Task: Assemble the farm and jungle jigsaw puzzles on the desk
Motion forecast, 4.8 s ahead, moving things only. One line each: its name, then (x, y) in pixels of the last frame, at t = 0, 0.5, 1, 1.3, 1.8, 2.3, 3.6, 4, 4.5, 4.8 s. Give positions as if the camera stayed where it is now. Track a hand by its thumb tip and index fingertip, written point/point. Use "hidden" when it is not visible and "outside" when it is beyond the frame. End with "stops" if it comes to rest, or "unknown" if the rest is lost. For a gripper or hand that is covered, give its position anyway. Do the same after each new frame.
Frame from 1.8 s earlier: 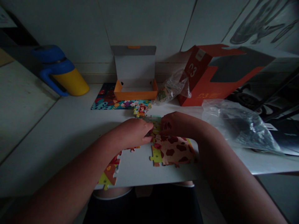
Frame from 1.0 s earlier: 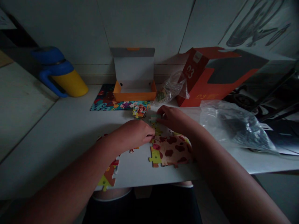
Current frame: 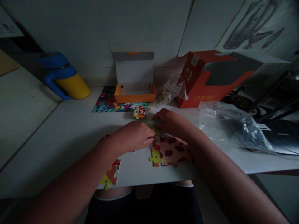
farmer's head puzzle piece: (141, 112) (141, 112) (141, 112) (141, 112) (142, 113) (143, 112) (131, 148) (131, 150) (129, 149) (126, 152)
left hand: (152, 138)/(148, 142) (135, 104)/(133, 106) (109, 178)/(115, 157) (112, 180)/(117, 158) (112, 179)/(117, 157) (132, 165)/(135, 150) (121, 168)/(125, 153) (124, 171)/(128, 154) (110, 160)/(118, 151) (110, 162)/(118, 151)
right hand: (156, 125)/(153, 119) (158, 156)/(150, 147) (160, 156)/(153, 144) (148, 132)/(148, 121) (140, 118)/(140, 109) (139, 117)/(140, 112) (141, 156)/(133, 149) (142, 158)/(129, 153) (138, 160)/(126, 154) (136, 160)/(125, 156)

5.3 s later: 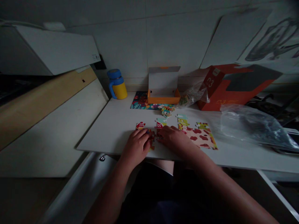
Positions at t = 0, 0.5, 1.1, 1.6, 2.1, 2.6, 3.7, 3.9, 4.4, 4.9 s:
farmer's teal body puzzle piece: (166, 111) (166, 111) (166, 111) (166, 111) (166, 111) (166, 111) (166, 111) (168, 110) (169, 111) (175, 106)
left hand: (148, 140)/(153, 135) (149, 140)/(153, 135) (150, 140)/(154, 135) (152, 140)/(155, 135) stops
right hand: (161, 139)/(159, 136) (164, 138)/(160, 137) (167, 138)/(164, 139) (166, 139)/(161, 138) (166, 139)/(159, 139) (168, 127)/(166, 128) (168, 114)/(167, 110) (168, 113)/(168, 112) (169, 113)/(169, 112) (173, 107)/(171, 107)

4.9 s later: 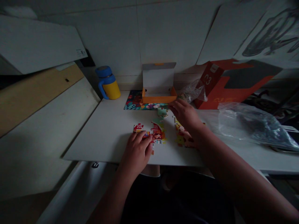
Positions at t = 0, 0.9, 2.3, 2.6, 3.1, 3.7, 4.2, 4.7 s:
farmer's teal body puzzle piece: (171, 107) (158, 145) (158, 147) stops
mint green sky puzzle piece: (162, 112) (162, 112) (162, 112) (162, 112) (162, 112) (162, 112) (157, 113) (141, 113)
left hand: (150, 144)/(153, 137) (142, 144)/(150, 139) (143, 145)/(151, 140) (146, 146)/(152, 140) (146, 147)/(151, 140) (146, 147)/(151, 139) (151, 126)/(149, 120) (141, 110)/(142, 109)
right hand: (169, 108)/(167, 108) (170, 150)/(162, 146) (168, 159)/(159, 153) (166, 159)/(157, 154) (167, 122)/(164, 119) (164, 116)/(164, 109) (158, 120)/(161, 111) (167, 109)/(168, 109)

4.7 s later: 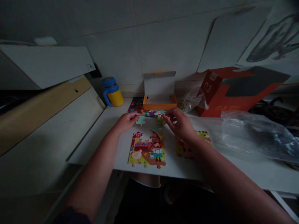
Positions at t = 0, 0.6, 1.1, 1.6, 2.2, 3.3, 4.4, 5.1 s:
mint green sky puzzle piece: (141, 120) (153, 125) (164, 132) (189, 125) (188, 125) hidden hidden (187, 125)
yellow-green patterned puzzle piece: (161, 120) (161, 120) (161, 120) (161, 120) (161, 120) (162, 119) (162, 120) (190, 115)
left hand: (140, 117)/(143, 116) (150, 124)/(152, 121) (161, 130)/(160, 128) (147, 118)/(145, 119) (148, 122)/(148, 122) (149, 123)/(149, 124) (155, 129)/(159, 122) (152, 128)/(155, 120)
right hand: (165, 117)/(167, 117) (195, 103)/(194, 106) (166, 131)/(164, 128) (191, 124)/(191, 122) (189, 124)/(189, 123) (165, 123)/(164, 117) (164, 123)/(164, 117) (188, 115)/(189, 108)

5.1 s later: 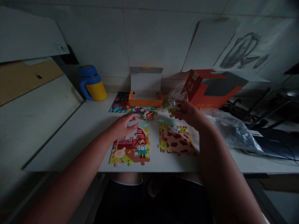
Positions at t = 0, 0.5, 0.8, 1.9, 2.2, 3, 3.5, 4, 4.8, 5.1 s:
yellow-green patterned puzzle piece: (174, 111) (177, 126) (177, 126) (180, 129) (178, 129) (177, 129) hidden hidden hidden hidden
left hand: (137, 125)/(140, 117) (137, 125)/(138, 121) (137, 125)/(138, 121) (137, 126)/(138, 123) (137, 125)/(138, 123) (138, 126)/(138, 124) (138, 125)/(139, 123) (137, 124)/(142, 121) (141, 125)/(144, 118) (142, 125)/(145, 117)
right hand: (172, 113)/(173, 106) (176, 128)/(174, 126) (176, 129)/(176, 127) (179, 127)/(178, 127) (176, 127)/(175, 127) (174, 126)/(172, 125) (156, 119)/(154, 116) (155, 120)/(151, 118) (154, 122)/(149, 120) (152, 126)/(148, 124)

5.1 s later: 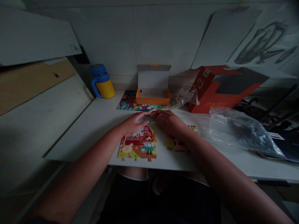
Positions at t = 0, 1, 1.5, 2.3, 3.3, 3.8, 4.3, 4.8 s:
barn roof top puzzle piece: (153, 114) (153, 114) (149, 116) (148, 116) (140, 123) stops
left hand: (149, 122)/(152, 114) (146, 116)/(150, 113) (148, 119)/(151, 115) (147, 117)/(150, 114) (139, 122)/(139, 120) (143, 127)/(144, 124) (144, 124)/(144, 123) (151, 112)/(149, 113)
right hand: (158, 123)/(155, 121) (156, 125)/(152, 124) (158, 122)/(153, 119) (157, 126)/(153, 123) (159, 125)/(156, 123) (155, 132)/(153, 133) (158, 123)/(155, 123) (157, 125)/(155, 124)

